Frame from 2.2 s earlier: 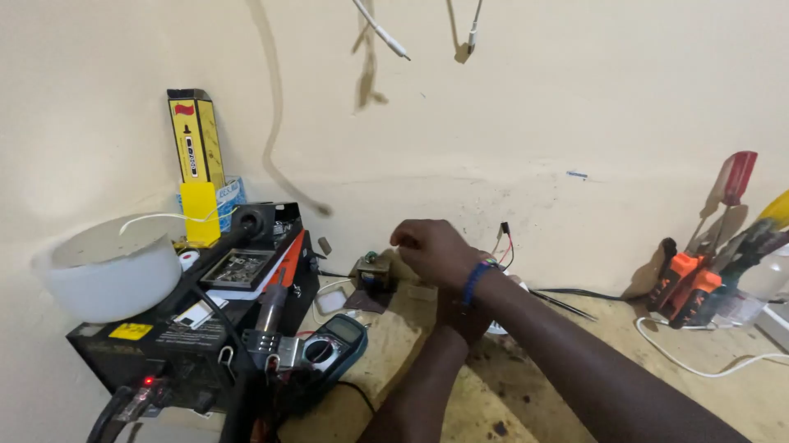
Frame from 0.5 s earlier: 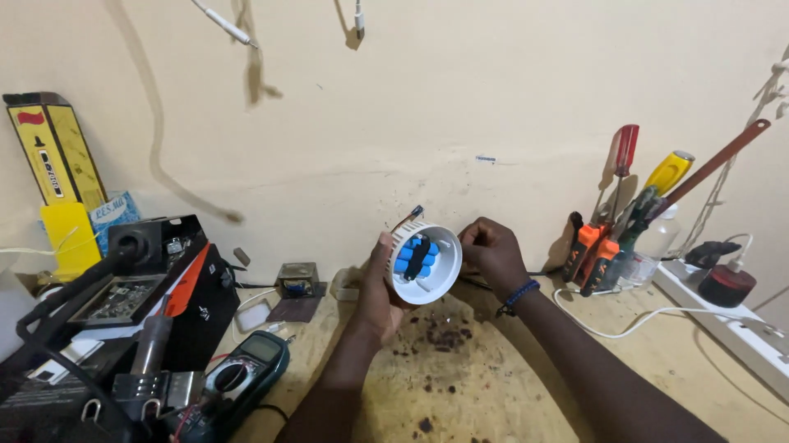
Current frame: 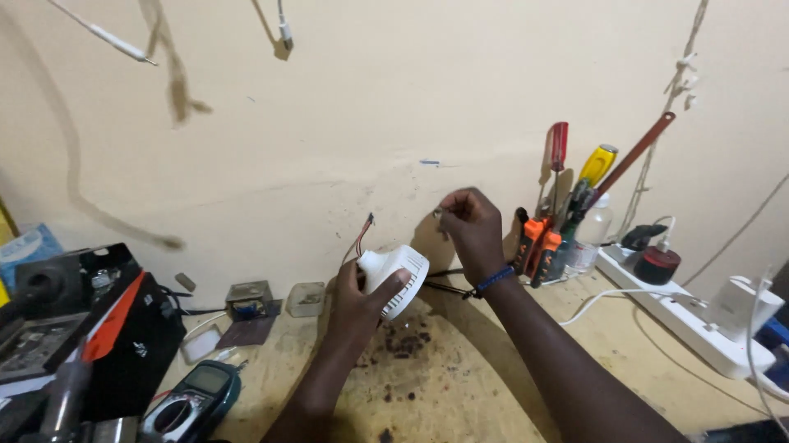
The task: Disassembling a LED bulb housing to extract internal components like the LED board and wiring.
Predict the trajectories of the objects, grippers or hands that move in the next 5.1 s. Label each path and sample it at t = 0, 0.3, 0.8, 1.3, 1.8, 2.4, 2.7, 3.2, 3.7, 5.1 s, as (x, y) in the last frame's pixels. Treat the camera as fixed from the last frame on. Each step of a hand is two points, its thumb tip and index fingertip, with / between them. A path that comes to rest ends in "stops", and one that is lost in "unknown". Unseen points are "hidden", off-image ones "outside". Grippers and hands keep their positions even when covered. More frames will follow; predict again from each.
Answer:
white ribbed bulb housing with blue batteries: (397, 278) (470, 292) (521, 290) (511, 300) stops
small green circuit board: (438, 213) (437, 191) (408, 251) (383, 272) (385, 275) (382, 278) (382, 278) (378, 278) (383, 282) (380, 273)
left hand: (413, 272)/(380, 258) (492, 292)/(463, 271) (499, 337)/(487, 283) (366, 270)/(368, 261) (372, 277)/(375, 259) (370, 276)/(373, 270) (368, 279)/(373, 272) (368, 278)/(372, 274) (368, 278)/(373, 269) (366, 273)/(365, 256)
right hand: (440, 219)/(441, 210) (439, 201)/(437, 185) (415, 253)/(407, 245) (387, 278)/(384, 263) (389, 280)/(382, 265) (379, 286)/(375, 271) (383, 284)/(379, 271) (383, 280)/(377, 268) (385, 273)/(383, 273) (381, 274)/(377, 268)

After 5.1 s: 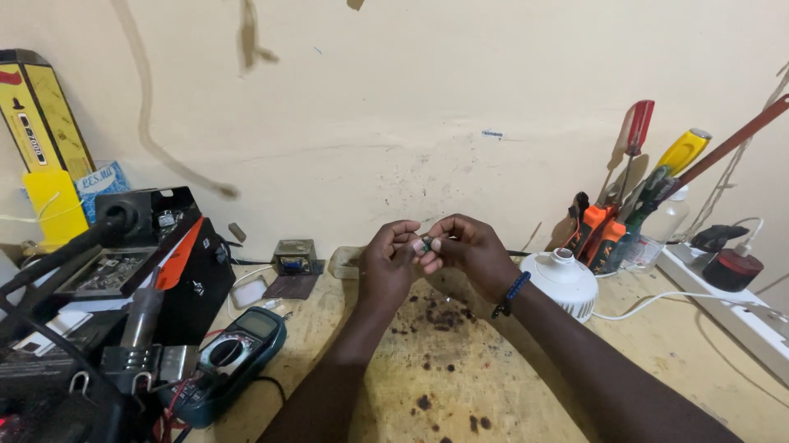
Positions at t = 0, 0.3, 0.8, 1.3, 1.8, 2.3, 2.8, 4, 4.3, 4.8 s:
white ribbed bulb housing with blue batteries: (558, 284) (558, 284) (558, 284) (558, 284) (558, 284) (558, 284) (558, 284) (451, 269) (425, 274) (417, 279)
small green circuit board: (427, 242) (425, 244) (422, 246) (426, 244) (428, 245) hidden hidden (289, 243) stops
left hand: (413, 240)/(413, 224) (410, 239)/(411, 227) (412, 242)/(415, 235) (417, 244)/(417, 231) (422, 246)/(424, 235) (410, 258)/(408, 252) (414, 255)/(412, 249) (401, 237)/(404, 233) (425, 226)/(412, 220) (433, 252)/(422, 240)
right hand: (430, 243)/(425, 237) (432, 244)/(425, 236) (430, 246)/(424, 238) (431, 248)/(428, 238) (428, 252)/(427, 239) (379, 222)/(381, 218) (299, 234)/(301, 237) (451, 238)/(461, 231) (411, 233)/(419, 234) (393, 199)/(390, 203)

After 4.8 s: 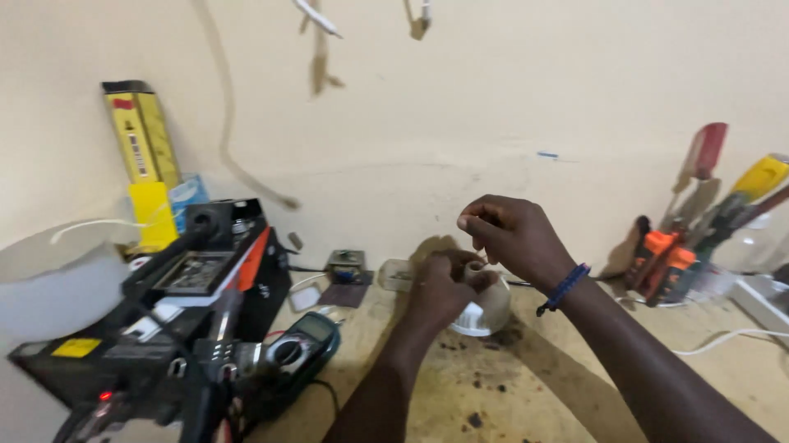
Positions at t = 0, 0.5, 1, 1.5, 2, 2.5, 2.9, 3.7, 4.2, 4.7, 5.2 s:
white ribbed bulb housing with blue batteries: (480, 303) (482, 303) (484, 304) (487, 304) (495, 312) (495, 312) (495, 312) (489, 306) (474, 260) (466, 264) (463, 268)
round LED plate with white wires: (55, 252) (55, 252) (88, 252) (352, 183) (509, 246) (501, 279) (483, 264) (546, 240) (554, 235) (522, 258) (518, 269)
left hand: (498, 277)/(485, 263) (444, 274)/(427, 271) (434, 269)/(420, 265) (482, 263)/(471, 257) (475, 233)/(460, 220) (502, 240)/(493, 236) (461, 231)/(468, 222) (507, 290)/(485, 261) (450, 251)/(476, 244) (444, 252)/(469, 245) (441, 251)/(466, 246)
right hand: (467, 224)/(462, 227) (139, 206)/(145, 194) (152, 245)/(131, 245) (375, 153)/(359, 155) (527, 236)/(515, 230) (514, 258)/(496, 248) (534, 262)/(503, 253) (535, 235)/(541, 234) (548, 229)/(554, 235) (525, 243)/(521, 240) (521, 245)/(520, 249)

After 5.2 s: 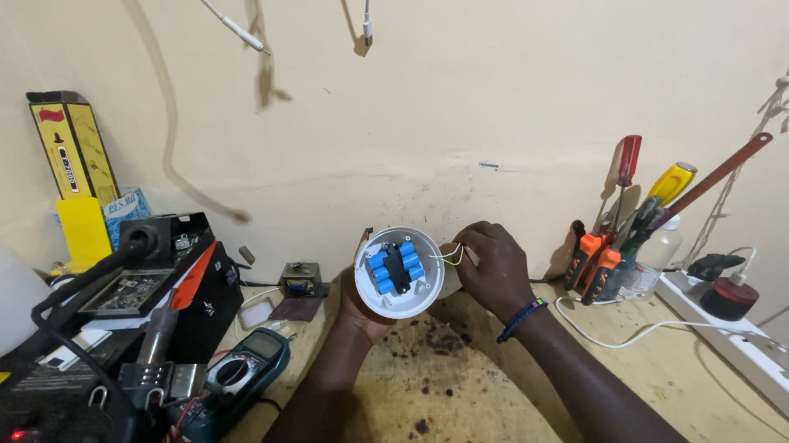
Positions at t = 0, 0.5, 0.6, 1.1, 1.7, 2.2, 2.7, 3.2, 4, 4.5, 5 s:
white ribbed bulb housing with blue batteries: (399, 272) (403, 280) (403, 280) (400, 283) (398, 279) (395, 271) (388, 263) (380, 259) (385, 264) stops
round LED plate with white wires: (451, 271) (459, 280) (459, 278) (452, 275) (452, 280) (449, 288) (445, 286) (441, 289) (431, 303) (433, 324) (432, 330)
left hand: (377, 255)/(403, 249) (371, 256)/(397, 250) (371, 254)/(397, 248) (369, 253)/(393, 248) (369, 251)/(392, 248) (370, 249)/(393, 248) (370, 249)/(392, 249) (370, 247)/(392, 248) (367, 247)/(387, 249) stops
right hand: (455, 247)/(455, 250) (460, 248)/(453, 232) (462, 246)/(454, 233) (461, 249)/(452, 244) (460, 252)/(447, 250) (459, 256)/(449, 240) (454, 253)/(452, 235) (444, 252)/(445, 248) (429, 264)/(426, 264) (424, 283)/(420, 286) (417, 292)/(415, 296)

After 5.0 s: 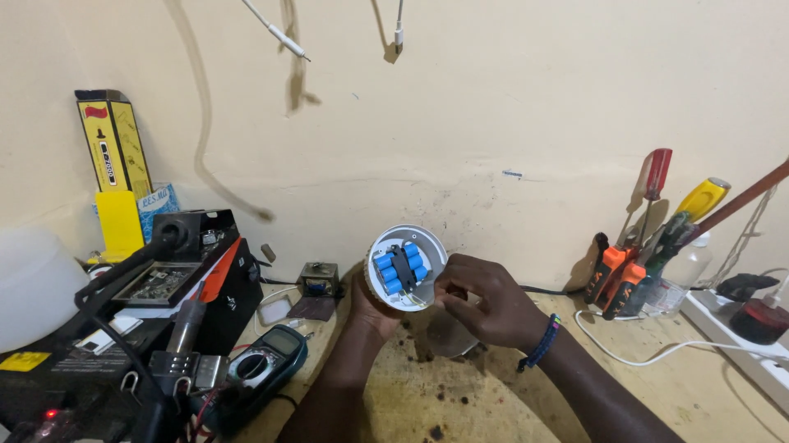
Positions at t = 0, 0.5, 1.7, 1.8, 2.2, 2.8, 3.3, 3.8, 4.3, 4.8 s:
white ribbed bulb housing with blue batteries: (407, 267) (409, 270) (411, 269) (412, 269) (416, 276) (422, 282) (429, 293) (442, 287) (444, 282) (449, 286)
round LED plate with white wires: (451, 333) (446, 330) (421, 345) (421, 342) (418, 340) (432, 349) (438, 357) (445, 343) (461, 325) (472, 324)
left hand: (387, 247)/(405, 252) (387, 247)/(405, 253) (387, 246)/(405, 255) (387, 246)/(405, 254) (388, 243)/(405, 253) (406, 257)/(411, 264) (410, 268)/(413, 282) (420, 265)/(413, 273) (410, 270)/(413, 276) (419, 279)/(422, 280)
right hand: (438, 294)/(436, 298) (432, 293)/(432, 293) (412, 305)/(423, 305) (416, 301)/(426, 304) (418, 307)/(420, 309) (432, 307)/(418, 312) (427, 306)/(430, 300) (448, 301)/(438, 293) (453, 290)/(448, 280) (460, 288)/(457, 283)

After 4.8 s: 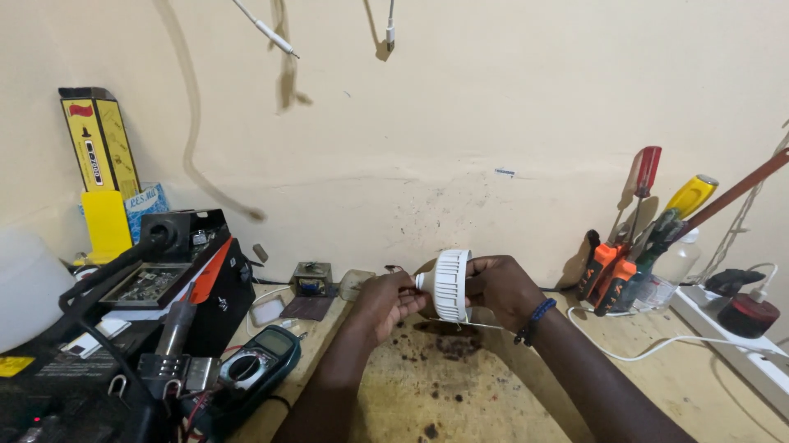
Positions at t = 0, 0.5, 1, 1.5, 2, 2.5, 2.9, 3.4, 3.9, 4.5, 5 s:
white ribbed bulb housing with blue batteries: (446, 285) (453, 287) (463, 281) (476, 274) (473, 277) (480, 286) (470, 279) (472, 273) (487, 274) stops
round LED plate with white wires: (470, 324) (479, 324) (485, 319) (493, 314) (470, 324) (473, 332) (472, 320) (481, 324) (495, 331) stops
left hand: (416, 279)/(419, 280) (434, 280)/(432, 285) (439, 299)/(439, 288) (446, 283)/(442, 270) (448, 291)/(446, 280) (452, 292)/(447, 278) (439, 277)/(438, 265) (456, 286)/(444, 245) (475, 294)/(472, 265) (467, 294)/(465, 270) (466, 296)/(464, 273)
right hand: (457, 288)/(454, 282) (465, 290)/(455, 279) (473, 286)/(458, 266) (481, 276)/(468, 257) (488, 286)/(471, 266) (488, 287)/(470, 269) (481, 281)/(465, 266) (491, 285)/(475, 269) (493, 286)/(476, 267) (492, 287)/(475, 265) (495, 292)/(478, 269)

